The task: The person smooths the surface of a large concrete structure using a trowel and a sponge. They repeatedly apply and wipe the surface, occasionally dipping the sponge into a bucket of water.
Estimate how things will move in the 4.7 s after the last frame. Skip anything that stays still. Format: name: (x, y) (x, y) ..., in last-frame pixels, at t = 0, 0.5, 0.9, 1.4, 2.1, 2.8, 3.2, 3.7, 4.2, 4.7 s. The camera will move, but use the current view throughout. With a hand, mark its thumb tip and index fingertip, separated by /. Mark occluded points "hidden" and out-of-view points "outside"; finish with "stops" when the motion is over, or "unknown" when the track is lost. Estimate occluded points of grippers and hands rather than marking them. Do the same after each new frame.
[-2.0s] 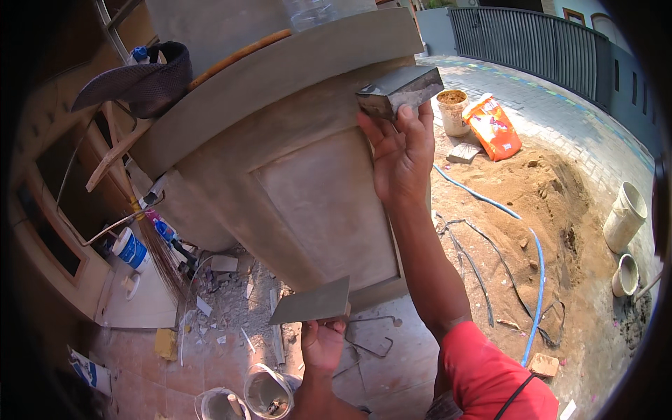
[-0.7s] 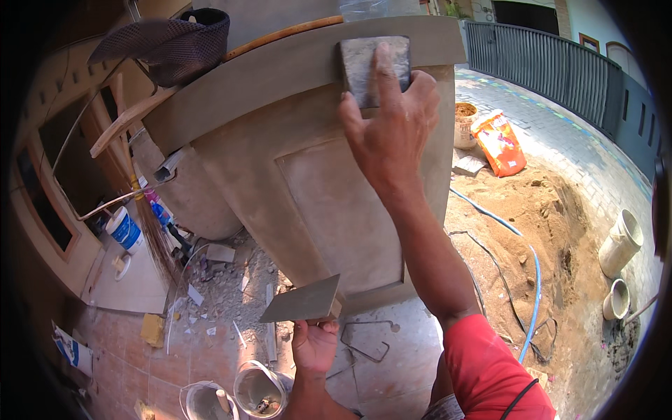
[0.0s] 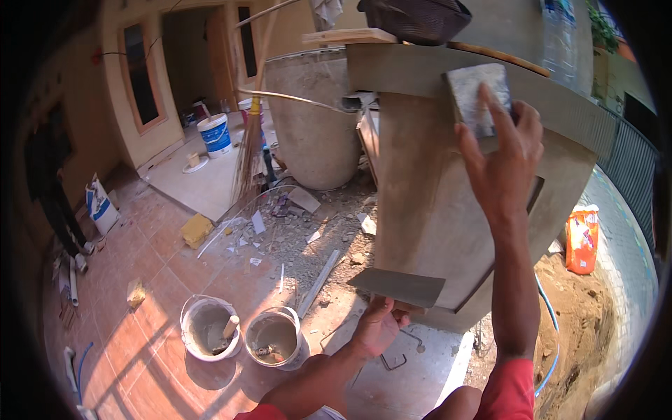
dark gray sponge block: (478, 100) (565, 117) (614, 137) (560, 98) (541, 98) (618, 152) (604, 150) (622, 152) (622, 151) (636, 191)
flat rectangular plastering trowel: (399, 288) (430, 288) (409, 293) (422, 297) (422, 300) (421, 300) (429, 302) (430, 301) (427, 303) (428, 297)
left hand: (391, 300)/(401, 292) (410, 296)/(419, 287) (396, 303)/(408, 295) (411, 309)/(415, 304) (409, 312)/(421, 303) (405, 313)/(418, 303) (413, 316)/(426, 304) (414, 316)/(422, 307) (417, 315)/(422, 312) (413, 310)/(423, 302)

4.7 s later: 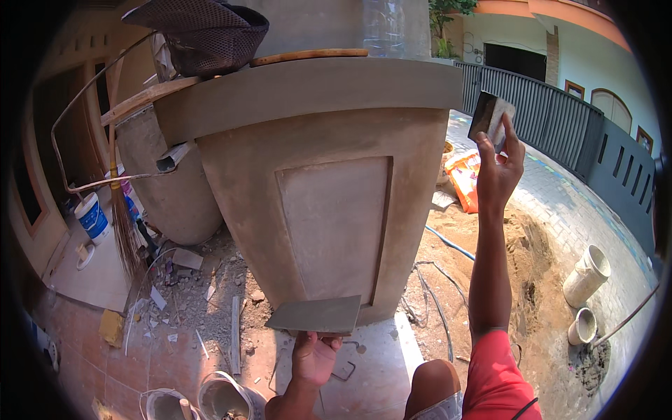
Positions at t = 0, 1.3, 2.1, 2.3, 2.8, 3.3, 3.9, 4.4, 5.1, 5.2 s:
dark gray sponge block: (491, 121) (446, 117) (468, 82) (462, 89) (474, 94) (470, 84) (458, 87) (484, 119) (448, 91) (440, 92)
flat rectangular plastering trowel: (316, 315) (328, 316) (324, 314) (325, 312) (304, 311) (293, 334) (305, 335) (313, 335) (330, 329) (327, 331)
left hand: (309, 333)/(315, 321) (319, 333)/(325, 319) (316, 329)/(321, 319) (316, 326)/(321, 318) (295, 327)/(305, 317) (289, 351)/(293, 335) (301, 350)/(309, 340) (309, 347)/(315, 335) (323, 340)/(332, 327) (321, 341)/(330, 328)
right hand: (475, 137)/(497, 114) (441, 138)/(455, 106) (484, 100)/(476, 76) (472, 105)/(466, 81) (489, 110)/(479, 89) (481, 101)/(470, 80) (470, 104)/(459, 84) (479, 134)/(488, 118) (430, 111)/(446, 81) (423, 113)/(439, 82)

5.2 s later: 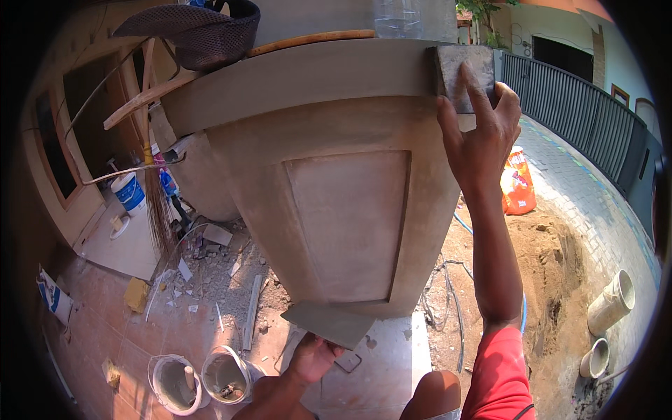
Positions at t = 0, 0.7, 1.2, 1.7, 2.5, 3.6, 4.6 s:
dark gray sponge block: (464, 78) (247, 93) (328, 65) (419, 58) (482, 67) (432, 82) (261, 88)
flat rectangular plastering trowel: (328, 324) (307, 318) (313, 319) (320, 319) (321, 322) (330, 316) (332, 316)
left hand: (319, 333)/(332, 321) (296, 329)/(307, 317) (302, 332)/(316, 320) (309, 333)/(323, 318) (309, 334)/(327, 317) (320, 329)/(332, 315) (324, 327)/(335, 317)
right hand: (445, 102)/(462, 66) (264, 133)/(240, 94) (352, 105)/(318, 73) (436, 100)/(415, 58) (464, 93)/(481, 60) (419, 114)/(430, 73) (278, 126)/(250, 91)

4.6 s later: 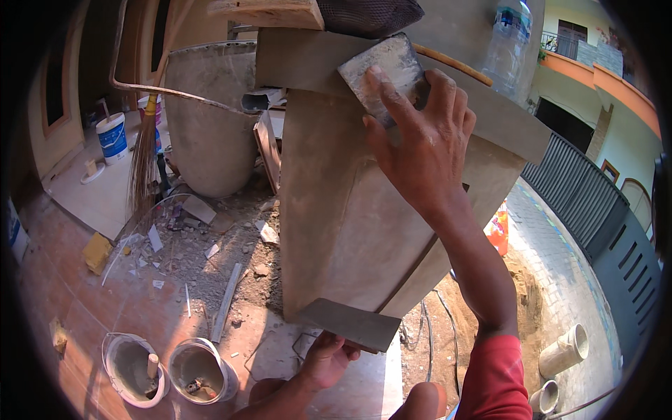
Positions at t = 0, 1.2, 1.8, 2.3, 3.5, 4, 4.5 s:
dark gray sponge block: (384, 79) (563, 184) (450, 108) (547, 197) (410, 164) (530, 156) (406, 86)
flat rectangular plastering trowel: (348, 324) (336, 325) (338, 323) (325, 319) (285, 308) (298, 312) (301, 317)
left hand: (340, 335)/(349, 326) (325, 340)/(333, 329) (326, 336)/(336, 326) (314, 336)/(320, 328) (273, 326)/(277, 319) (286, 325)/(296, 317) (290, 330)/(301, 319)
right hand: (379, 122)/(377, 76) (548, 194)/(568, 184) (430, 144)/(450, 103) (549, 213)/(552, 198) (412, 184)/(422, 167) (512, 168)/(538, 149) (395, 119)/(410, 71)

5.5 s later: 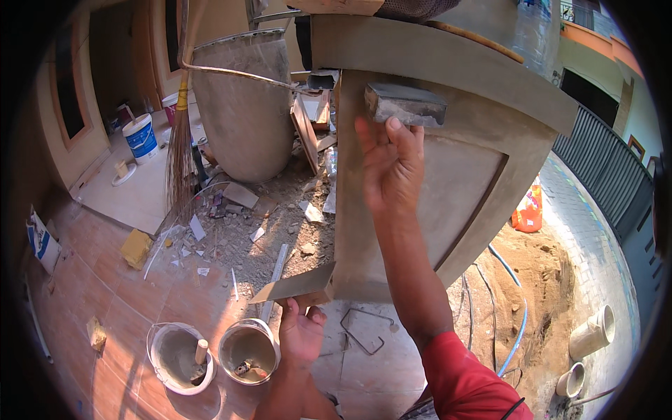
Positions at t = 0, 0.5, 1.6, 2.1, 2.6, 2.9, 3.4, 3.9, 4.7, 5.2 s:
dark gray sponge block: (405, 105) (398, 91) (451, 76) (592, 150) (515, 123) (542, 218) (477, 265) (482, 264) (306, 322) (249, 344)
flat rectangular plastering trowel: (296, 286) (298, 284) (334, 281) (346, 279) (359, 274) (372, 280) (376, 291) (375, 289) (172, 367) (160, 386)
left hand: (287, 301)/(294, 293) (286, 299)/(296, 289) (323, 295)/(332, 290) (335, 294)/(343, 287) (347, 289)/(354, 283) (370, 299)/(370, 287) (380, 309)/(366, 284) (379, 303)/(370, 282) (185, 382)/(172, 372) (171, 400)/(162, 394)
right hand: (390, 122)/(409, 103) (378, 102)/(405, 91) (445, 114)/(459, 75) (582, 158)/(598, 147) (498, 159)/(521, 122) (563, 233)/(549, 210) (506, 265)/(476, 262) (507, 268)/(481, 261) (324, 332)/(304, 308) (261, 358)/(249, 343)

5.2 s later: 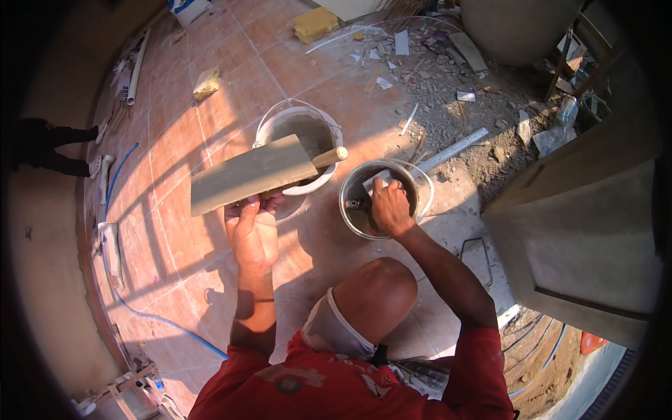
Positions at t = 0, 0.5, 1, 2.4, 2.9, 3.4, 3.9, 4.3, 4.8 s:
dark gray sponge block: (379, 185) (376, 189) (414, 212) hidden hidden hidden hidden hidden hidden
flat rectangular plastering trowel: (253, 174) (265, 172) (306, 178) (528, 282) stops
left hand: (254, 199)/(246, 185) (267, 198)/(261, 183) (293, 214)/(295, 178) (519, 294)/(527, 275) stops
right hand: (376, 206)/(380, 184) (377, 201)/(387, 187) (422, 220)/(421, 193) unknown

